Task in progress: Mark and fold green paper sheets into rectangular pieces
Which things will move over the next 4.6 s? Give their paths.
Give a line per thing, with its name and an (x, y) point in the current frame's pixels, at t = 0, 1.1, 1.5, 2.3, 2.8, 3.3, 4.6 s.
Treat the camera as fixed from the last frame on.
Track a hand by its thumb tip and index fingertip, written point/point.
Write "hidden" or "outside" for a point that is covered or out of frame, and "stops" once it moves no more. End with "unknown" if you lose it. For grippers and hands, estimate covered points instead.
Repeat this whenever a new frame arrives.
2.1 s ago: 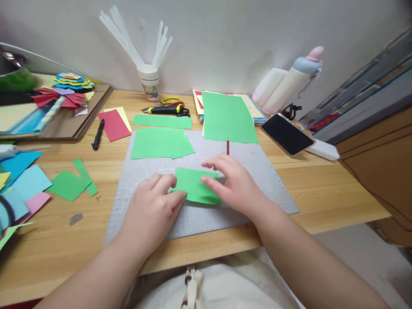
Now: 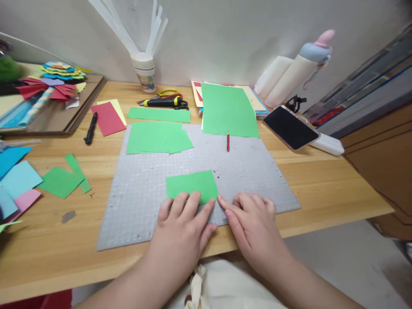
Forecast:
small green paper rectangle: (192, 186) (191, 188) (191, 190) (192, 188) (192, 189) (192, 191) (195, 146)
left hand: (208, 219)/(211, 204) (174, 224)/(186, 215) (174, 223)/(185, 214) (181, 219)/(197, 210) (148, 232)/(175, 218) (168, 213)/(171, 206) (176, 153)/(165, 152)
right hand: (231, 212)/(217, 200) (212, 206)/(210, 205) (207, 215)/(199, 212) (223, 215)/(211, 204) (226, 209)/(212, 204) (216, 204)/(210, 187) (196, 166)/(197, 154)

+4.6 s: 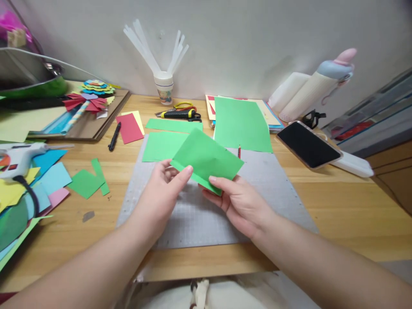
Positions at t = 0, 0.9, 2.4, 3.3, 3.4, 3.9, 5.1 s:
small green paper rectangle: (207, 160) (211, 215) (209, 206) (210, 206) (210, 206) (210, 207) (215, 208)
left hand: (189, 166)/(178, 163) (206, 181)/(193, 197) (192, 188)/(196, 180) (187, 189)/(190, 178) (187, 195)/(191, 182) (187, 214)/(192, 204) (184, 234)/(193, 223)
right hand: (207, 181)/(209, 167) (203, 192)/(208, 191) (215, 177)/(213, 175) (223, 185)/(225, 176) (224, 186)/(226, 178) (225, 205)/(223, 190) (228, 213)/(225, 200)

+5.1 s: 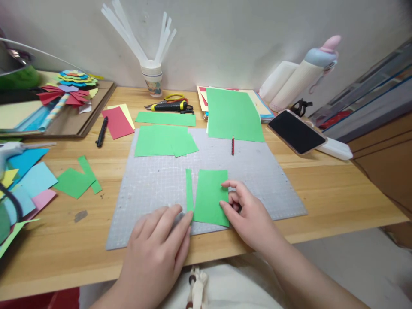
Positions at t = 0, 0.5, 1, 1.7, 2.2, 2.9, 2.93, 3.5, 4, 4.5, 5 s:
small green paper rectangle: (212, 197) (219, 184) (199, 169) (204, 190) (212, 194) (210, 197) (210, 197) (209, 198) (209, 196) (205, 182) (197, 180)
narrow green paper strip: (189, 191) (189, 195) (163, 184) (123, 169) stops
left hand: (183, 224)/(191, 213) (184, 202)/(185, 200) unknown
right hand: (224, 201)/(221, 189) (233, 189)/(224, 180) (215, 168)/(202, 154) (205, 173)/(198, 167) (206, 172)/(202, 178) (205, 177)/(202, 183) (205, 177)/(202, 183) (204, 179)/(208, 186) (207, 177)/(209, 184) (208, 167)/(204, 168) (214, 172)/(210, 173)

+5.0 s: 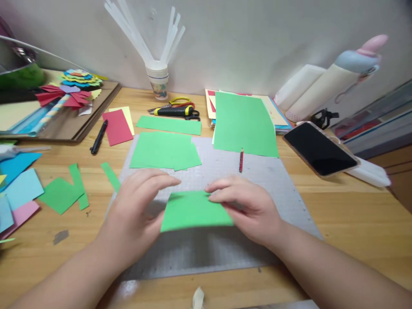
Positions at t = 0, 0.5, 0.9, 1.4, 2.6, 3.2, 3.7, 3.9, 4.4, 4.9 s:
small green paper rectangle: (195, 210) (192, 193) (194, 211) (201, 207) (199, 196) stops
left hand: (171, 198)/(177, 192) (175, 199)/(177, 191) (172, 209)/(188, 196) (173, 209)/(192, 206) (190, 199)/(185, 201) (190, 198)/(186, 201) (190, 197)/(185, 200) (190, 198)/(186, 201) (180, 192)/(183, 196) (181, 192)/(183, 195)
right hand: (217, 200)/(212, 203) (216, 200)/(218, 201) (209, 218)/(214, 228) (206, 237)/(213, 244) (206, 196)/(203, 195) (204, 226)/(193, 219) (204, 227)/(193, 221) stops

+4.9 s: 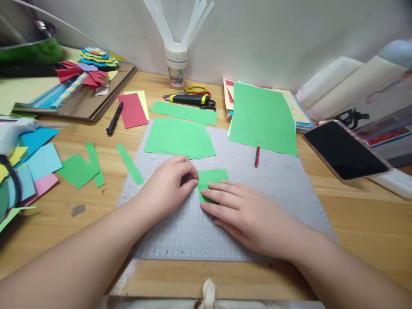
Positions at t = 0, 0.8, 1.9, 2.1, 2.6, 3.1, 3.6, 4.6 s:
small green paper rectangle: (212, 183) (213, 183) (216, 188) (213, 188) (212, 184) (210, 216) (218, 227) (213, 199)
left hand: (194, 180)/(196, 183) (198, 182)/(197, 182) (199, 185)/(198, 182) (204, 190)/(200, 187) (205, 200)/(211, 189) (214, 200)/(197, 212) (214, 206)/(210, 217) (198, 178)/(190, 190)
right hand: (216, 219)/(202, 208) (215, 217)/(203, 211) (238, 200)/(239, 214) (224, 203)/(217, 195) (226, 191)/(213, 186) (220, 196)/(220, 201) (222, 208)/(224, 213) (229, 182)/(228, 186)

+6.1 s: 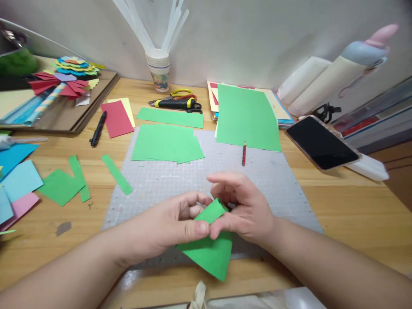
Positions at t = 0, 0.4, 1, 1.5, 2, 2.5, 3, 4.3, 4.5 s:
small green paper rectangle: (210, 242) (193, 218) (203, 211) (202, 208) (204, 214) (203, 230) (211, 214) (194, 198) (205, 211)
left hand: (214, 220)/(216, 207) (191, 190)/(184, 169) (190, 188)/(192, 188) (198, 202)/(190, 209) (194, 208)/(194, 217) (195, 220)/(195, 230) (175, 193)/(173, 197) (184, 183)/(181, 186) (197, 203)/(202, 183)
right hand: (209, 237)/(205, 183) (202, 198)/(206, 203) (213, 191)/(205, 191) (224, 193)/(212, 183) (210, 206)/(208, 213) (208, 219)/(211, 229) (222, 198)/(227, 205) (206, 211)/(205, 213) (208, 209)/(207, 216)

